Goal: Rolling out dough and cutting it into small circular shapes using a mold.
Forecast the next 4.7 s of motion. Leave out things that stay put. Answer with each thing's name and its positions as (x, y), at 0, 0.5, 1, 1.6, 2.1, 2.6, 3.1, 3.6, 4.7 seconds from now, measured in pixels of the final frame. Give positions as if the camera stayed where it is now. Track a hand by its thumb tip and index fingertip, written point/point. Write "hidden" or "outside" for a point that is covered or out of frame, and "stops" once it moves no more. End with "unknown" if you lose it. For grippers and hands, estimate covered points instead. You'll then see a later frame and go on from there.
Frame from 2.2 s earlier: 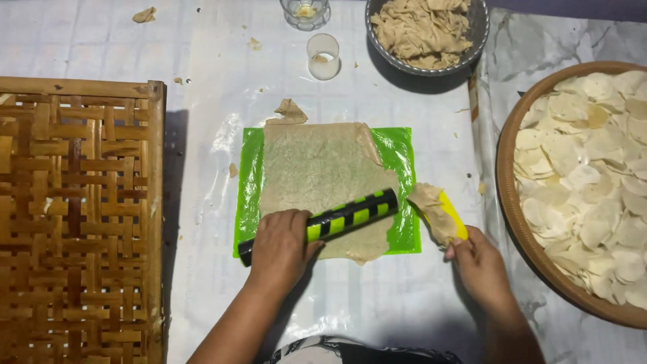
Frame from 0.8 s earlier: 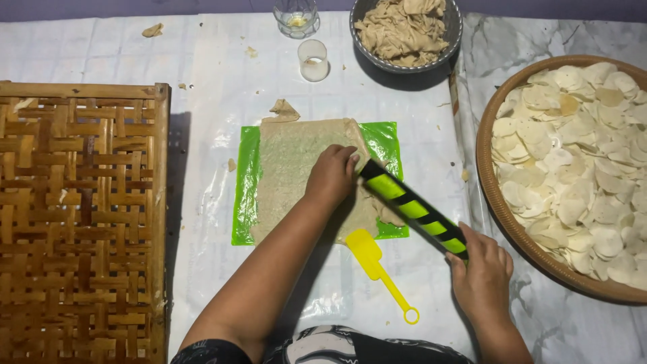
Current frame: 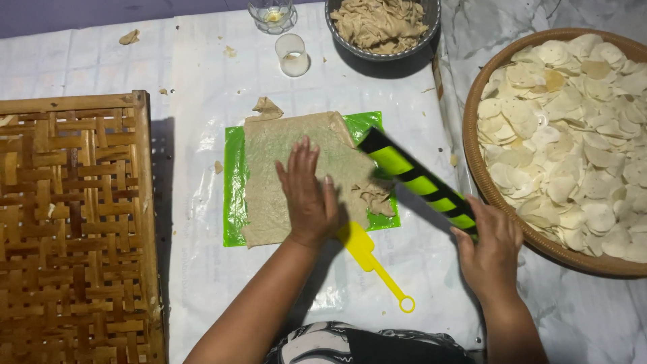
green and black striped rolling pin: (423, 185) (366, 190) (361, 192) (364, 177) (374, 176) (374, 175) (368, 181) (373, 194) (363, 187)
yellow plastic spatula: (374, 265) (374, 265) (374, 265) (374, 265) (380, 280) (450, 256) (444, 229) stops
left hand: (327, 177)/(316, 146) (337, 172)/(334, 154) (334, 172)/(329, 148) (333, 150)/(328, 127) (336, 149)/(327, 126) (342, 148)/(332, 130) (332, 156)/(327, 128) (339, 152)/(316, 128) (342, 197)/(325, 165)
right hand: (457, 230)/(471, 196) (398, 185)/(410, 168) (392, 182)/(412, 156) (392, 152)/(401, 135) (385, 291)/(395, 284) (441, 209)/(448, 189) (398, 148)/(404, 128) (402, 147)/(408, 132) (385, 200)/(403, 170)

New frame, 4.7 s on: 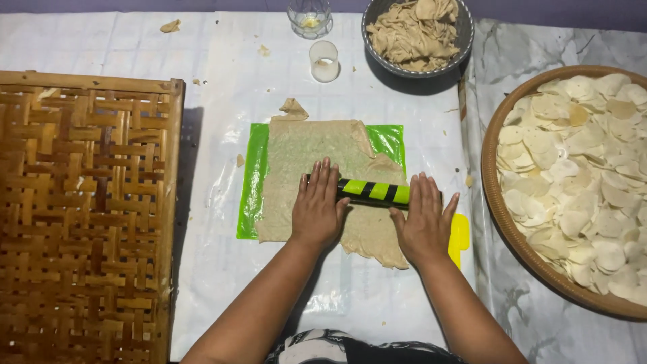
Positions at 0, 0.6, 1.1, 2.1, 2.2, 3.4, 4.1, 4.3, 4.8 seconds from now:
green and black striped rolling pin: (372, 192) (368, 163) (367, 133) (378, 171) (379, 153) (356, 127) (366, 185) (371, 188) (372, 227)
left hand: (350, 200)/(337, 167) (339, 142)/(333, 114) (341, 102)/(330, 85) (353, 172)/(348, 142) (362, 130)/(353, 107) (335, 92)/(321, 76) (345, 133)/(319, 107) (347, 144)/(329, 118) (343, 209)/(339, 183)
right hand: (392, 207)/(414, 180) (398, 149)/(413, 133) (390, 106)/(407, 100) (395, 171)/(413, 148) (407, 133)/(421, 121) (371, 99)/(386, 93) (385, 201)/(390, 160) (394, 145)/(403, 127) (396, 209)/(405, 185)

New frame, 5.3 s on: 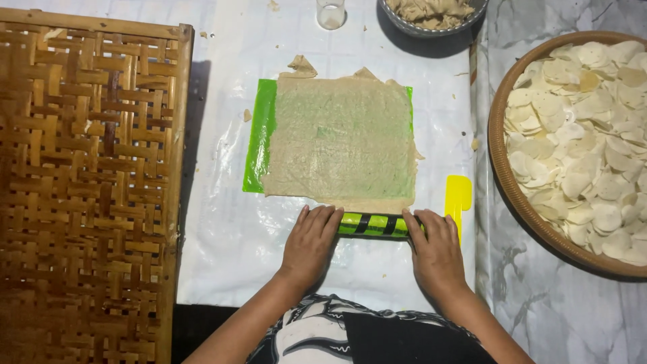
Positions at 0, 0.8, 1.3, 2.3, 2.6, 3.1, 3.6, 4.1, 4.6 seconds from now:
green and black striped rolling pin: (370, 225) (376, 158) (374, 189) (355, 172) (350, 130) (351, 156) (305, 114) (319, 145) (316, 150)
yellow plastic spatula: (456, 212) (456, 212) (456, 212) (456, 212) (456, 212) (456, 212) (456, 211) (442, 200) (443, 245)
left hand: (334, 234)/(342, 208) (350, 121)/(339, 99) (352, 182)/(345, 154) (324, 172)/(316, 143) (321, 86)/(309, 64) (330, 170)/(322, 135) (298, 161)/(274, 145) (307, 195)/(284, 168) (306, 192)/(287, 168)
right hand: (414, 240)/(403, 211) (398, 121)/(417, 98) (393, 185)/(412, 157) (364, 177)/(387, 147) (372, 80)/(390, 61) (392, 160)/(403, 133) (461, 223)/(469, 210) (454, 201)/(451, 195) (446, 241)/(448, 238)

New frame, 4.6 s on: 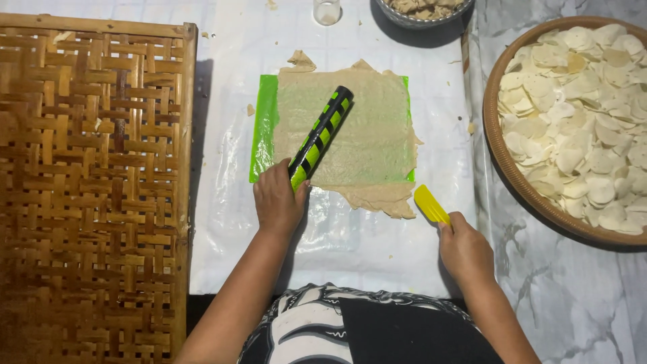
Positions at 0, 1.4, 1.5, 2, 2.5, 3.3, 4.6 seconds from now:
green and black striped rolling pin: (316, 144) (313, 147) (313, 147) (313, 147) (313, 147) (317, 145) (305, 150)
yellow plastic spatula: (445, 220) (454, 241) (453, 239) (444, 213) (448, 193) (447, 212) (365, 182)
left hand: (308, 184)/(289, 161) (414, 218)/(419, 205) (413, 214)/(419, 201) (402, 196)/(411, 179) (403, 196)/(412, 184) (306, 178)/(312, 164) (289, 202)/(280, 179)
right hand: (444, 227)/(446, 225) (446, 239)/(444, 239) (443, 237)/(440, 235) (433, 214)/(431, 213) (441, 208)/(444, 186) (454, 227)/(428, 201) (350, 182)/(351, 188)

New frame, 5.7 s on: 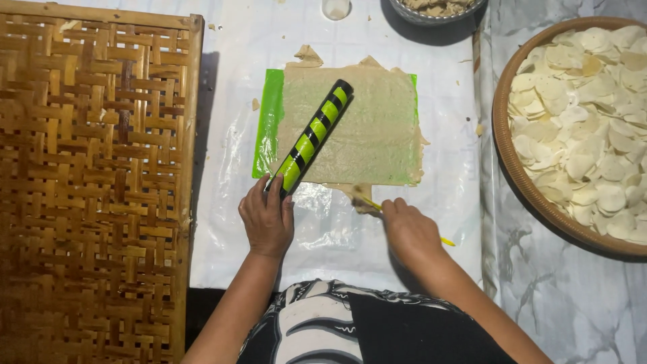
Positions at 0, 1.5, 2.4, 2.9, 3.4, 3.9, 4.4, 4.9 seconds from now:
green and black striped rolling pin: (309, 142) (231, 114) (312, 154) (308, 149) (310, 135) (302, 156) (298, 171) (300, 163)
yellow plastic spatula: (402, 219) (339, 155) (314, 221) stops
trimmed strip of beige dough: (362, 198) (316, 141) (285, 135) (285, 135) hidden hidden hidden hidden
left hand: (291, 196)/(282, 174) (227, 176)/(205, 164) (267, 170)/(268, 143) (261, 122)/(257, 107) (260, 85)/(251, 69) (258, 139)/(246, 121) (258, 150)/(245, 126) (249, 170)/(246, 144)
right hand: (388, 221)/(386, 215) (340, 159)/(350, 158) (327, 164)/(317, 134) (307, 130)/(321, 112) (303, 94)/(316, 75) (295, 146)/(313, 123) (300, 153)/(310, 129) (319, 176)/(306, 152)

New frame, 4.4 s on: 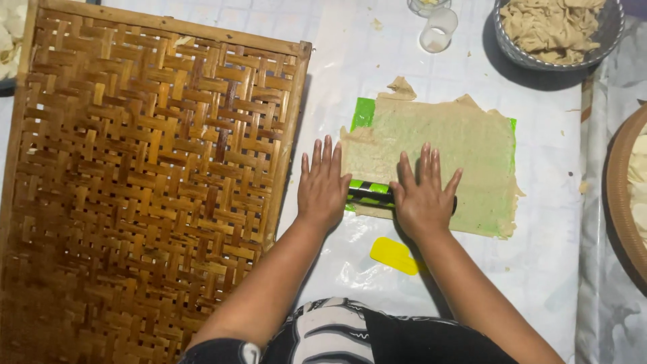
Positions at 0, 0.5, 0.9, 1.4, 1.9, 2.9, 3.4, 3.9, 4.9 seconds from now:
green and black striped rolling pin: (382, 195) (385, 189) (383, 158) (384, 141) (396, 109) (387, 120) (387, 97) (381, 165) (377, 160)
left hand: (350, 172)/(337, 146) (338, 192)/(339, 166) (352, 130)/(344, 107) (345, 113)/(337, 93) (356, 68)/(345, 54) (361, 91)/(351, 69) (355, 39)/(351, 23) (353, 150)/(344, 131) (350, 156)/(338, 126)
right hand: (392, 181)/(403, 154) (406, 205)/(398, 179) (388, 149)/(413, 129) (383, 138)/(401, 117) (388, 79)/(408, 66) (385, 96)/(400, 76) (405, 111)/(402, 86) (401, 183)/(401, 157) (382, 180)/(400, 152)

